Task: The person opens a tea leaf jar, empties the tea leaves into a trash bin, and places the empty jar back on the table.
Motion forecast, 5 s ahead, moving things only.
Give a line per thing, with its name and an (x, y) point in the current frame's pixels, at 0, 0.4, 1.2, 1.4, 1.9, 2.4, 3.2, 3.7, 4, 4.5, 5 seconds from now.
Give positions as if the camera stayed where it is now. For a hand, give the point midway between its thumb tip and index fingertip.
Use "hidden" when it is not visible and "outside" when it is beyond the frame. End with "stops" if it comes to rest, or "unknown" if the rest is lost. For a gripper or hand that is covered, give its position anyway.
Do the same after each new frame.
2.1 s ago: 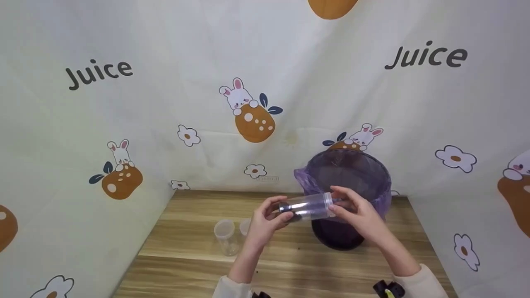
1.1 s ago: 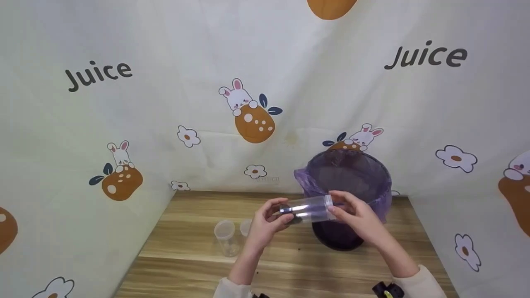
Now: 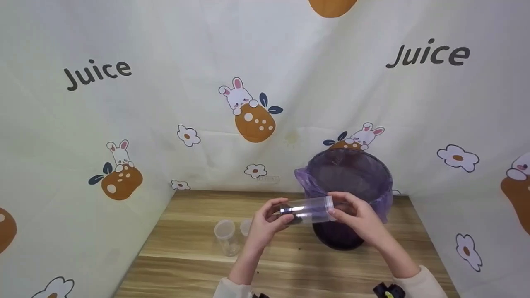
clear plastic jar lid: (330, 209) (329, 207) (327, 209) (328, 209) (329, 210) (329, 211) (334, 208) (335, 208) (337, 209) (341, 211) (344, 213)
right hand: (325, 206) (324, 206) (323, 208) (322, 209) (324, 208) (324, 210) (329, 209) (331, 210) (332, 211) (337, 211) (340, 215)

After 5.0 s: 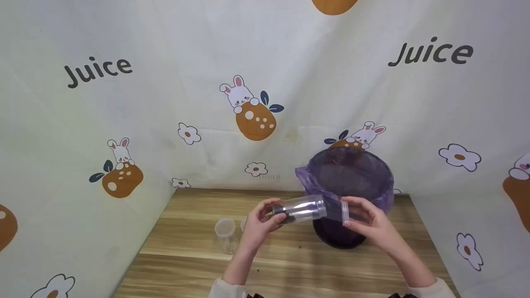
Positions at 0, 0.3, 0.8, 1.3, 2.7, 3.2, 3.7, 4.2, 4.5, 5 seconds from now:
clear plastic jar lid: (344, 212) (346, 214) (351, 220) (359, 224) (373, 235) (377, 238) (381, 244) (386, 254) (386, 258) (389, 265)
right hand: (341, 214) (342, 217) (347, 221) (355, 224) (370, 235) (374, 239) (378, 245) (383, 258) (385, 261) (387, 267)

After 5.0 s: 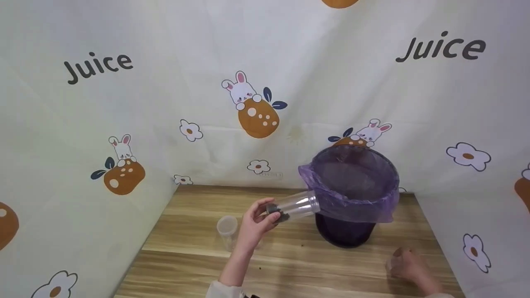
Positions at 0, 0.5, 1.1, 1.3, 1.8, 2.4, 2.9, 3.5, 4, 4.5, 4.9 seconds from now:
clear plastic tea jar: (292, 206) (292, 207) (293, 207) (292, 207) (292, 207) (295, 204) (303, 187) (317, 167) (321, 167) (325, 166) (330, 163)
left hand: (273, 209) (273, 209) (273, 209) (273, 210) (273, 209) (275, 206) (283, 187) (296, 168) (303, 165) (306, 163) (310, 159)
right hand: (391, 267) (394, 255) (402, 224) (408, 207) (398, 185) (389, 185) stops

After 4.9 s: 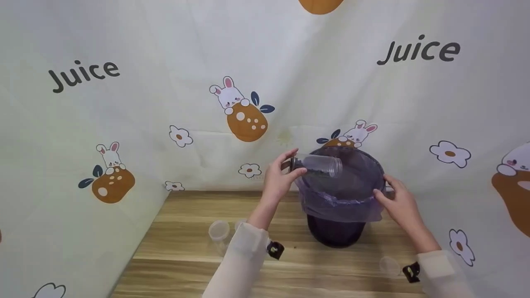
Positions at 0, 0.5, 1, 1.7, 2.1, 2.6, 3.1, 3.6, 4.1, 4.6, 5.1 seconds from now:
left hand: (299, 161) (300, 154) (303, 152) (300, 150) (302, 150) (304, 151) (304, 152) (306, 152) (309, 153) stops

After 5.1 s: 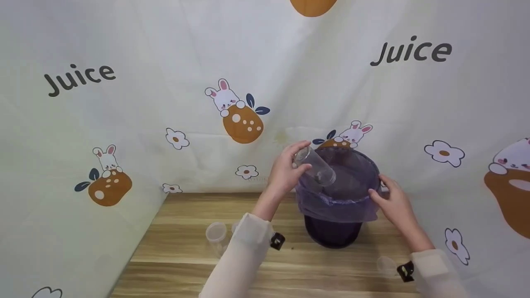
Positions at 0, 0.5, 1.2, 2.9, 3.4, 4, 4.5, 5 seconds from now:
clear plastic tea jar: (315, 166) (317, 170) (320, 174) (315, 175) (314, 177) (311, 176) stops
clear plastic jar lid: (386, 266) (386, 266) (386, 266) (386, 266) (385, 265) (391, 247) (402, 203) (379, 179)
left hand: (307, 156) (312, 159) (317, 160) (305, 165) (304, 166) (300, 167) (295, 167) (293, 167)
right hand: (373, 184) (372, 184) (372, 185) (381, 245) (381, 269) (389, 246) (403, 204) (380, 179)

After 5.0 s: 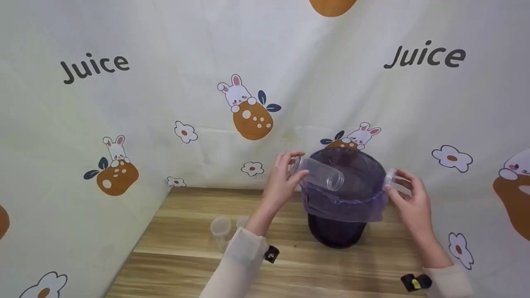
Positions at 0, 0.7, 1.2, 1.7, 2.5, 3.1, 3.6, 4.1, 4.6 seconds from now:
clear plastic tea jar: (318, 173) (315, 177) (314, 175) (311, 178) (309, 186) (307, 192) (306, 202) (305, 204) (304, 211)
clear plastic jar lid: (390, 179) (347, 171) (341, 179) (335, 181) (334, 188) (333, 192) (329, 198) (329, 200) (328, 209)
left hand: (303, 164) (297, 168) (293, 167) (289, 172) (289, 180) (289, 189) (285, 200) (288, 206) (288, 213)
right hand: (389, 180) (345, 172) (339, 180) (333, 183) (333, 191) (330, 193) (327, 202) (327, 202) (323, 209)

